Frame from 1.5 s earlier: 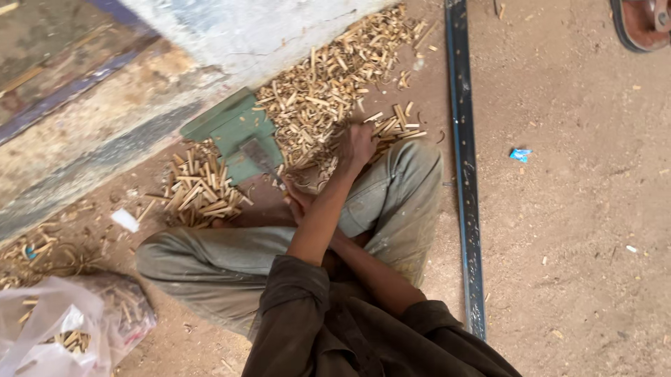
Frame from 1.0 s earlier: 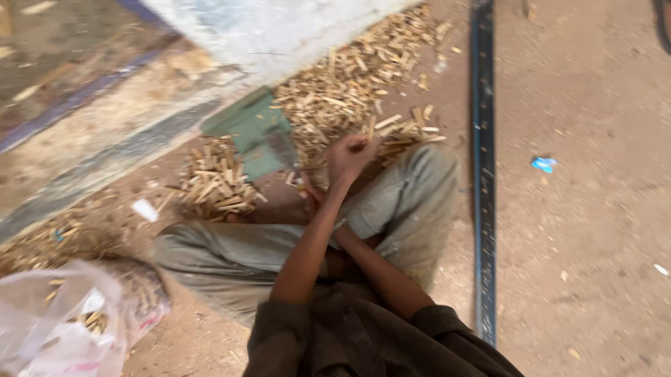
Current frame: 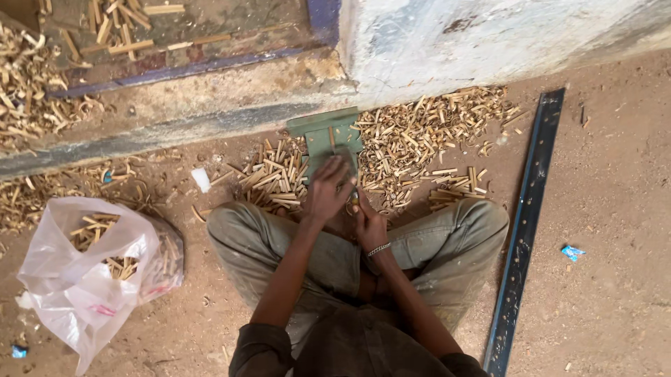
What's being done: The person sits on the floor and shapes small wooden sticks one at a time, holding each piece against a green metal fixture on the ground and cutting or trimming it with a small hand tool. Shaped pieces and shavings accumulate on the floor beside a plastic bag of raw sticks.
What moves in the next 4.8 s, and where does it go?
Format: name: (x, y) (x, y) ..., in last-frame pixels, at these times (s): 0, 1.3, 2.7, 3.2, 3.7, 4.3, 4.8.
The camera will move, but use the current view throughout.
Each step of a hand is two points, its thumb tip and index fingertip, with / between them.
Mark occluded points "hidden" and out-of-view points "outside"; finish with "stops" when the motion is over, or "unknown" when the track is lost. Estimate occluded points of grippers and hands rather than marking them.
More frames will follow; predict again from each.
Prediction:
wide chisel with yellow handle: (352, 188) (351, 190) (363, 200) (371, 198) (379, 195) (362, 191) (348, 188)
small wooden stick: hidden hidden hidden (375, 172) (327, 158) (330, 136) (330, 136)
left hand: (353, 178)/(345, 163) (341, 178)/(343, 169) (461, 175)/(466, 176) (367, 179)/(365, 167) (330, 159)/(326, 151) (321, 132)/(322, 127) (348, 180)/(344, 168)
right hand: (357, 207)/(361, 188) (355, 208)/(359, 187) (351, 233)/(353, 224) (368, 214)/(369, 202) (378, 214)/(384, 196) (365, 211)/(370, 190) (351, 207)/(353, 185)

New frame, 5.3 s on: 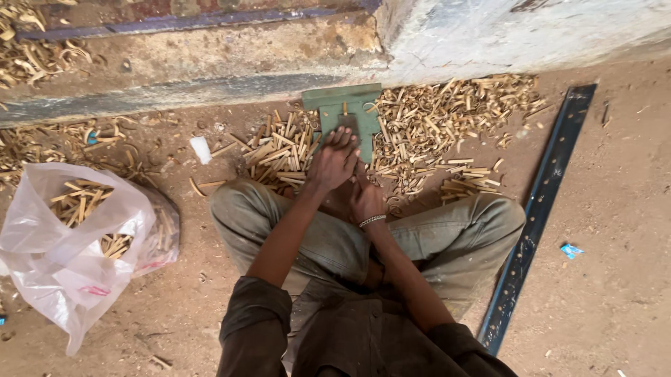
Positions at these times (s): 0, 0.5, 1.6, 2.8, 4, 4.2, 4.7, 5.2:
wide chisel with yellow handle: (352, 157) (367, 152) (351, 167) (353, 152) (380, 173) (365, 162) (356, 158) (372, 164)
left hand: (358, 151)/(354, 135) (331, 128)/(332, 118) (352, 159)/(352, 143) (358, 147)/(356, 132) (344, 111)/(341, 112) (359, 144)/(361, 139) (360, 149)/(360, 135) (341, 116)/(339, 107)
right hand: (354, 178)/(359, 156) (363, 162)/(371, 141) (352, 187)/(357, 167) (354, 174)/(357, 159) (380, 194)/(387, 174) (365, 185)/(370, 164) (356, 176)/(361, 156) (370, 185)/(376, 167)

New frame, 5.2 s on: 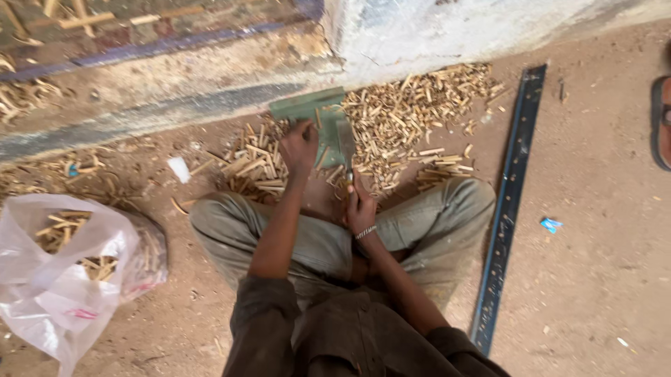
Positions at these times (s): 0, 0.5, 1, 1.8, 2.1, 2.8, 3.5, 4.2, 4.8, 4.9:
wide chisel with yellow handle: (349, 167) (353, 176) (348, 177) (350, 180) (350, 179) (331, 174) (332, 173) (325, 148) (350, 177) (345, 175)
small wooden stick: (318, 118) (252, 150) hidden hidden hidden hidden hidden hidden hidden hidden
small wooden stick: (323, 156) (323, 156) (315, 144) (303, 128) (298, 123) (309, 121) stops
left hand: (314, 124)/(311, 116) (276, 161)/(270, 159) (313, 146)/(309, 141) (344, 112)/(339, 107) (307, 117)/(302, 114) (322, 158)/(323, 149) (330, 168)/(328, 153) (319, 128)/(319, 121) (306, 121)/(303, 121) (310, 121)/(307, 119)
right hand: (350, 187)/(354, 169) (353, 195)/(357, 175) (348, 195)/(353, 175) (351, 198)/(355, 179) (350, 197)/(354, 179) (336, 193)/(336, 171) (340, 195)/(339, 176) (322, 154)/(324, 130) (353, 194)/(355, 175) (349, 191)/(351, 173)

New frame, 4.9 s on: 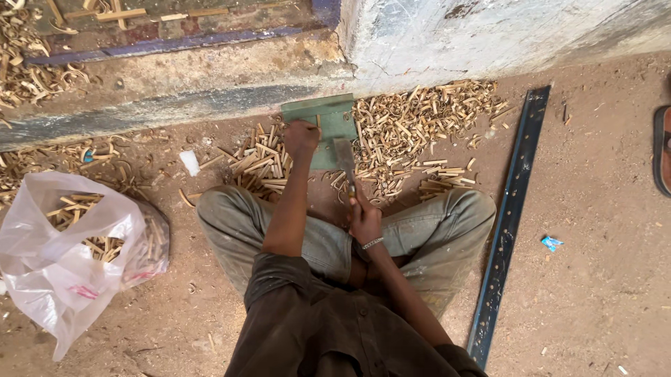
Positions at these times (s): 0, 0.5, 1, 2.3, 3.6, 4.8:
wide chisel with yellow handle: (350, 182) (335, 182) (333, 162) (350, 161) (338, 171) (338, 159)
left hand: (319, 128)/(317, 126) (339, 169)/(333, 159) (339, 149)/(335, 136) (317, 130)/(315, 127) (344, 160)/(343, 150) (343, 144)/(344, 133)
right hand: (353, 198)/(356, 181) (342, 201)/(342, 178) (334, 185)/(336, 157) (349, 174)/(352, 157) (339, 191)/(342, 177) (337, 169)/(341, 151)

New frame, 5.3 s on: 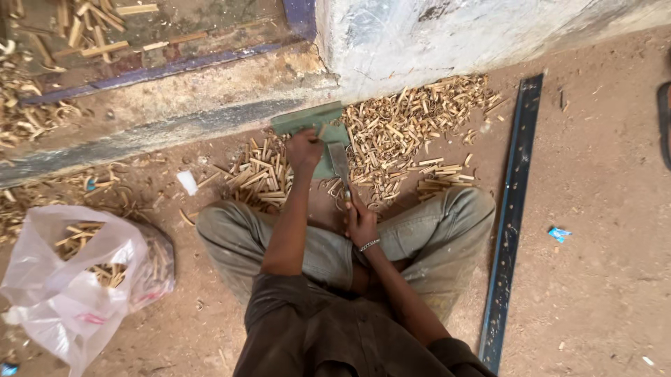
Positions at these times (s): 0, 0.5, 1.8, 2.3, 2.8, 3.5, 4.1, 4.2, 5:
wide chisel with yellow handle: (346, 187) (330, 186) (341, 188) (348, 189) (348, 189) (351, 190) (333, 187) (334, 188) (334, 166)
small wooden stick: hidden hidden (328, 137) (331, 128) (307, 128) (309, 139) (308, 132) stops
left hand: (318, 135)/(316, 123) (317, 167)/(319, 160) (319, 139)/(312, 137) (330, 121)/(327, 120) (304, 128)/(299, 129) (309, 129)/(304, 131) (336, 179)/(333, 166) (337, 179)/(334, 167) (337, 159)/(333, 142)
right hand: (347, 202)/(350, 182) (333, 202)/(338, 179) (340, 201)/(343, 182) (348, 208)/(353, 188) (349, 208)/(354, 187) (350, 211)/(357, 189) (339, 205)/(340, 184) (339, 207)/(341, 187) (337, 183)/(337, 160)

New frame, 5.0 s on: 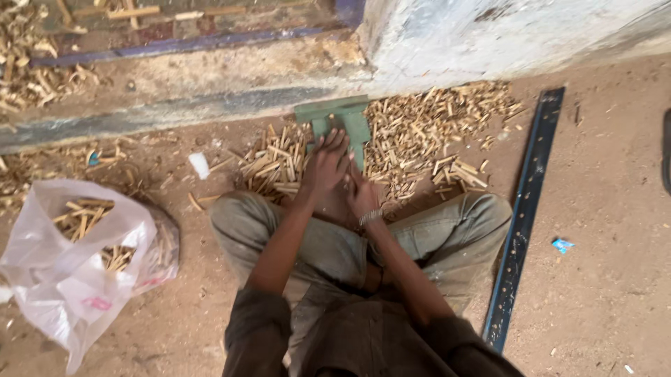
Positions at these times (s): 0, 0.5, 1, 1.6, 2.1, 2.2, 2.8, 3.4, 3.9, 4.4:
wide chisel with yellow handle: (346, 160) (356, 192) (363, 189) (346, 183) (346, 174) (344, 168) (364, 189) (352, 183) stops
small wooden stick: (331, 117) (331, 125) (330, 126) (333, 126) (333, 126) (333, 126) (330, 123) (331, 156) (332, 149) (327, 125)
left hand: (350, 153)/(347, 135) (336, 139)/(333, 138) (330, 132)/(328, 134) (347, 183)/(344, 167) (344, 168)/(346, 155) (345, 154)/(345, 138) (331, 132)/(333, 128) (332, 161)/(329, 150) (329, 155)/(327, 146) (324, 119)/(325, 115)
right hand: (348, 177)/(350, 154) (359, 212)/(363, 191) (365, 208)/(370, 187) (347, 207)/(351, 185) (345, 194)/(349, 169) (342, 182)/(344, 167) (364, 208)/(369, 187) (349, 199)/(357, 178) (348, 197)/(357, 176) (355, 204)/(360, 183)

